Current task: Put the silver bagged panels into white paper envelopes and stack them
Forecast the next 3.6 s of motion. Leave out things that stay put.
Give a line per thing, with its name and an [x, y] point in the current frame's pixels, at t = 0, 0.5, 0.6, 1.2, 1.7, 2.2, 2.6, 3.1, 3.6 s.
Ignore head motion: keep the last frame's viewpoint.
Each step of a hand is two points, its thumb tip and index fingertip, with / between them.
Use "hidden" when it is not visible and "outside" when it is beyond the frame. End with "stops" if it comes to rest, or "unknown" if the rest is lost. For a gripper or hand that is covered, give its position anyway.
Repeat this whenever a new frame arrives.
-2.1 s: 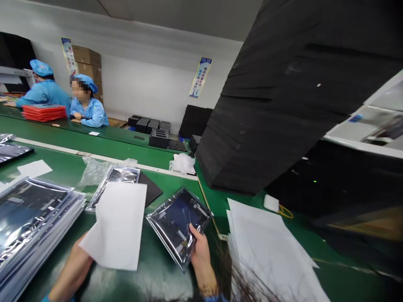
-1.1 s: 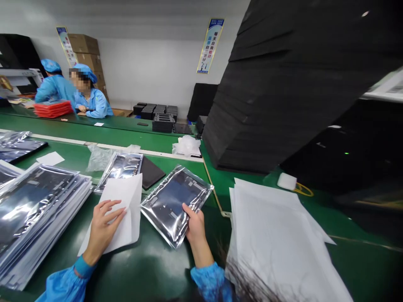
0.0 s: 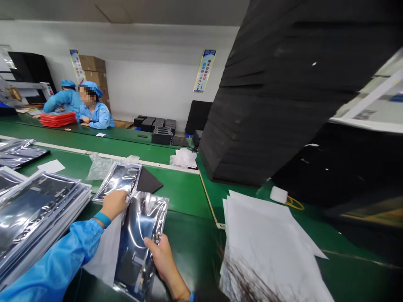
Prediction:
silver bagged panel: [141, 243] [139, 256] [140, 256] [148, 244] [156, 240] [149, 248] [140, 256] [138, 252] [135, 252]
white paper envelope: [106, 247] [99, 257] [101, 258] [99, 262] [100, 259] [99, 260] [103, 255] [102, 252] [94, 252]
left hand: [127, 201]/[124, 200] [126, 213]/[123, 209] [129, 212]/[127, 206] [139, 215]/[137, 207] [140, 221]/[138, 216] [139, 210]/[134, 207] [132, 197]/[131, 200] [133, 193]/[132, 197] [131, 196]/[130, 199]

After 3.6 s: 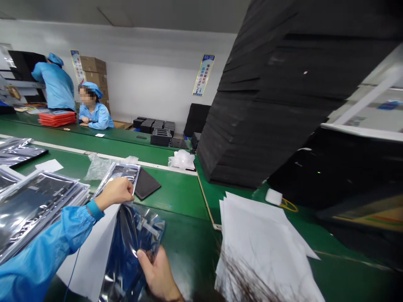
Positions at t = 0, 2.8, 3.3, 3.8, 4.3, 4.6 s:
silver bagged panel: [132, 252] hidden [155, 245] [149, 256] [149, 256] [149, 260]
white paper envelope: [91, 252] hidden [112, 247] [112, 252] [112, 250] [115, 250]
left hand: [130, 196]/[129, 199] [139, 233]/[143, 235] [142, 210]/[139, 209] [149, 224]/[149, 221] [154, 222]/[151, 220] [161, 220]/[160, 217]

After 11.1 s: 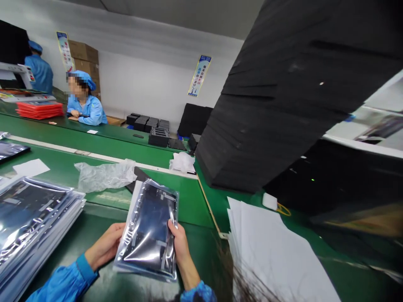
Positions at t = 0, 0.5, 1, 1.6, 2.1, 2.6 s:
silver bagged panel: [150, 230] [171, 214] [174, 225] [159, 244] [155, 245] [148, 257]
white paper envelope: [133, 206] [111, 231] [108, 225] [109, 234] [100, 246] [98, 246]
left hand: [136, 234]/[134, 235] [121, 245]/[107, 254] [131, 224]/[129, 230] [136, 228]/[133, 234] [127, 222]/[129, 219] [124, 220]/[125, 215]
right hand: [169, 219]/[168, 226] [185, 214]/[183, 221] [184, 220]/[184, 222] [167, 234]/[168, 240] [165, 235]/[166, 240] [158, 242]/[162, 251]

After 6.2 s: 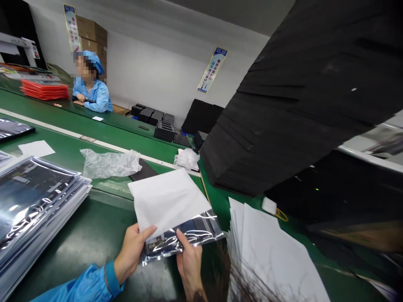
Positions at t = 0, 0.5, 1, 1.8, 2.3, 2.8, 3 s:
silver bagged panel: [184, 234] [194, 233] [168, 249] [172, 254] [179, 249] [184, 243] [186, 241]
white paper envelope: [169, 202] [179, 205] [129, 250] [134, 258] [137, 257] [176, 206] [181, 208]
left hand: [159, 226]/[159, 225] [153, 216]/[144, 226] [146, 220]/[136, 214] [164, 227]/[160, 222] [169, 226]/[167, 226] [176, 244]/[177, 242] [153, 212]/[157, 217]
right hand: [179, 229]/[185, 219] [187, 228]/[193, 219] [163, 251]/[165, 242] [157, 255]/[164, 251] unknown

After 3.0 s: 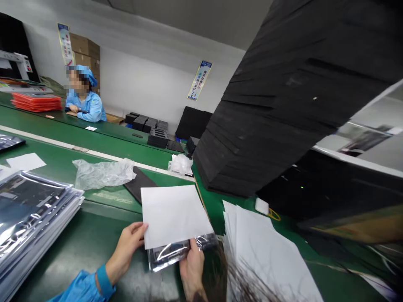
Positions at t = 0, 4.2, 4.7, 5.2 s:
white paper envelope: [175, 215] [155, 239] [159, 233] [156, 230]
left hand: [148, 220]/[151, 226] [135, 240]/[145, 247] [132, 230]/[139, 234] [141, 252]/[146, 247]
right hand: [186, 232]/[189, 231] [162, 253]/[167, 265] [159, 251]/[162, 244] [155, 255]/[156, 274]

